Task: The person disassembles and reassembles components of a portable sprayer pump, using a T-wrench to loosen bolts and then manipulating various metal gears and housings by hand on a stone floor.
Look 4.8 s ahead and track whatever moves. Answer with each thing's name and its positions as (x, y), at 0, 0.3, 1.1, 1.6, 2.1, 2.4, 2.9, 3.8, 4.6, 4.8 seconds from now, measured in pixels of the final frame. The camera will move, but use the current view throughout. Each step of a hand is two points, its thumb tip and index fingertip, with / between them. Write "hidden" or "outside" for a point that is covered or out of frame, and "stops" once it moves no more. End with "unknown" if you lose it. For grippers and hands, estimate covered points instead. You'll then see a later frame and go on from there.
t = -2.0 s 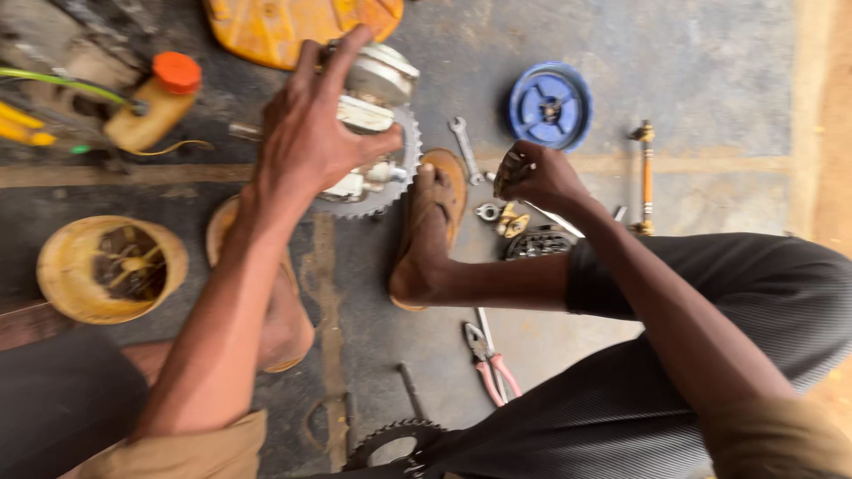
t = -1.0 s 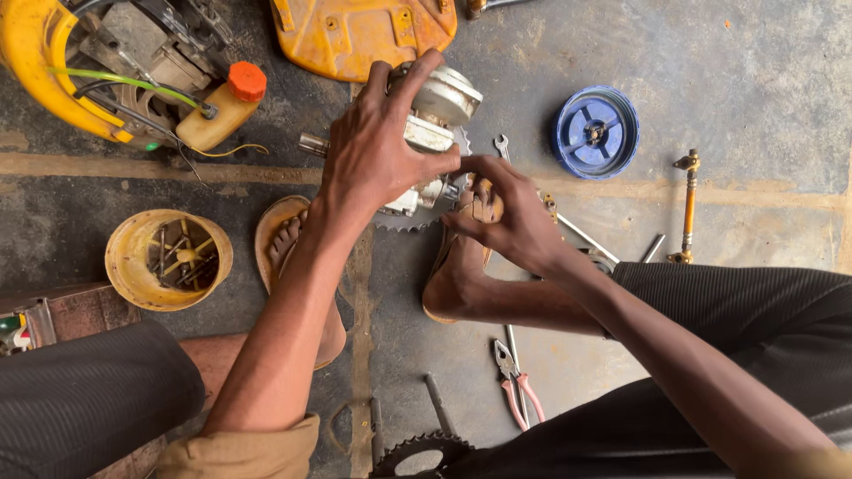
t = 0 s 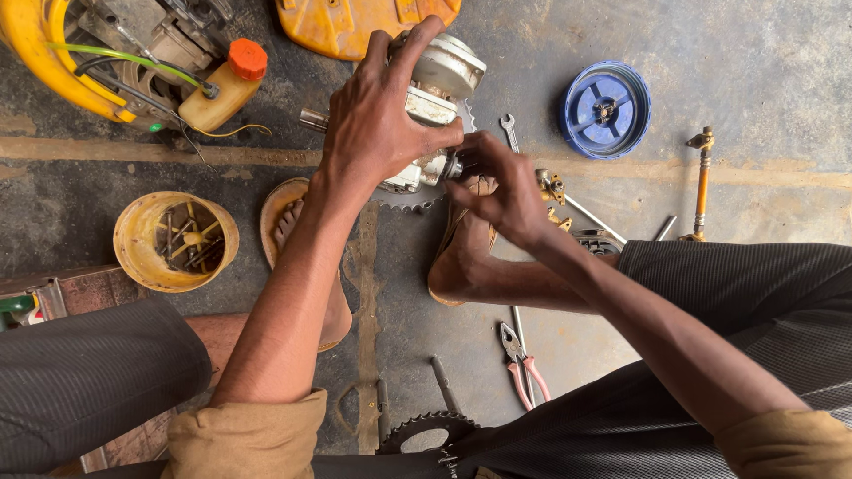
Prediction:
silver metal pump gearbox: (422, 114) (421, 114) (417, 115) (415, 116) (392, 113) (396, 111) (424, 111) (401, 121) (412, 138) (413, 139)
small silver flange ring: (454, 166) (454, 167) (489, 175) (529, 184) (557, 191) (568, 194) stops
left hand: (455, 130)/(434, 21) (456, 128)/(434, 18) (451, 133)/(428, 18) (449, 138)/(424, 19) (427, 135)/(404, 23) (426, 132)/(406, 28) (459, 133)/(437, 22) (309, 133)/(279, 109) (446, 192)/(331, 123) (446, 191)/(355, 138)
right hand: (449, 188)/(453, 152) (454, 185)/(454, 157) (500, 174)/(485, 163) (768, 135)/(758, 109) (574, 195)/(569, 192) (565, 194)/(568, 186) (593, 174)/(599, 163) (510, 84)/outside (472, 119)/(416, 46) (445, 95)/(414, 56)

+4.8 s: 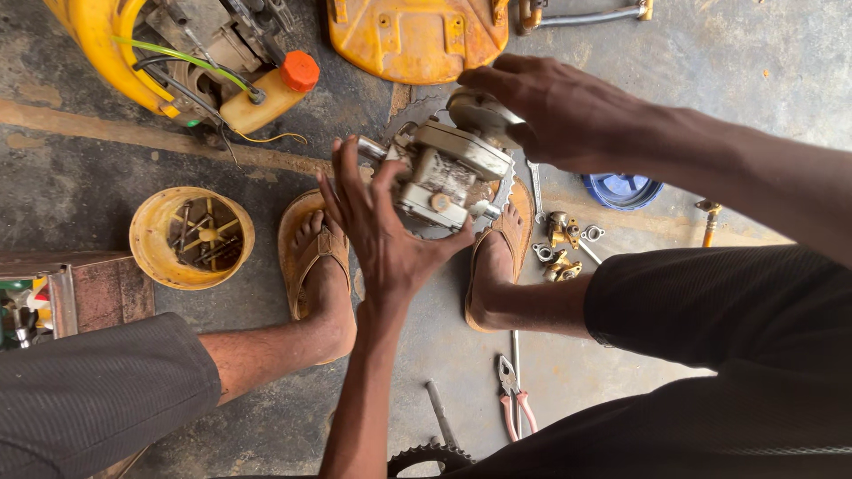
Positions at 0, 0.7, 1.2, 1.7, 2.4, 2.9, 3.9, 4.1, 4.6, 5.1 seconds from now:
silver metal pump gearbox: (450, 164) (453, 164) (449, 162) (441, 163) (441, 159) (444, 156) (445, 143) (446, 143) (444, 136) (446, 116)
left hand: (473, 217)/(395, 156) (470, 219)/(400, 161) (468, 219)/(394, 174) (462, 218)/(388, 174) (463, 213)/(390, 169) (468, 211)/(392, 169) (464, 195)/(389, 159) (465, 197)/(388, 157) (465, 190)/(385, 151) (462, 171)/(382, 92)
right hand: (487, 126)/(460, 85) (509, 97)/(494, 96) (532, 117)/(528, 126) (516, 95)/(513, 113) (529, 88)/(524, 100) (586, 86)/(578, 85) (486, 106)/(507, 81) (487, 106)/(508, 81) (505, 82)/(509, 59) (492, 65)/(496, 61)

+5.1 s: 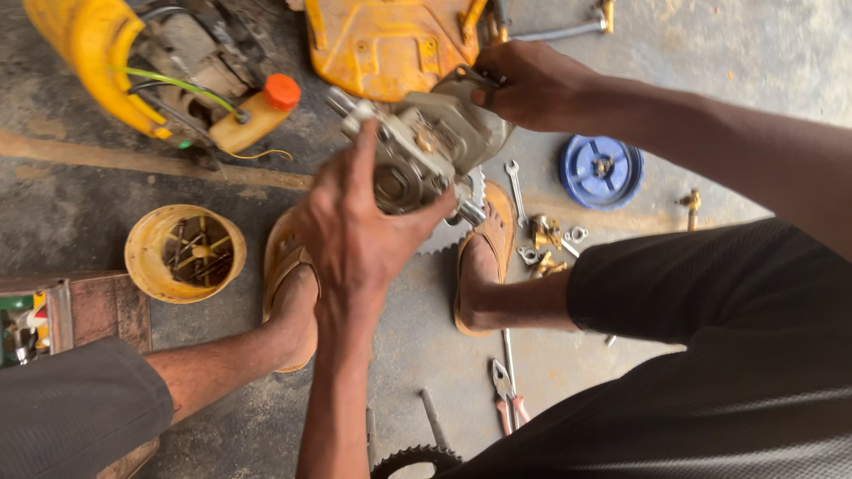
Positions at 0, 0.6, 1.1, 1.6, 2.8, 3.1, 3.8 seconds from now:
silver metal pump gearbox: (429, 140) (419, 176) (414, 177) (395, 213) (376, 243) (379, 244) (383, 237)
left hand: (444, 190)/(367, 119) (446, 211)/(401, 123) (454, 210)/(382, 116) (445, 241)/(348, 162) (417, 283)/(331, 197) (416, 284)/(340, 192) (414, 286)/(343, 188)
right hand: (471, 93)/(476, 89) (466, 174)/(429, 147) (427, 146)/(408, 122) (403, 185)/(386, 169) (351, 237)/(358, 217) (349, 233)/(362, 217) (361, 224)/(377, 209)

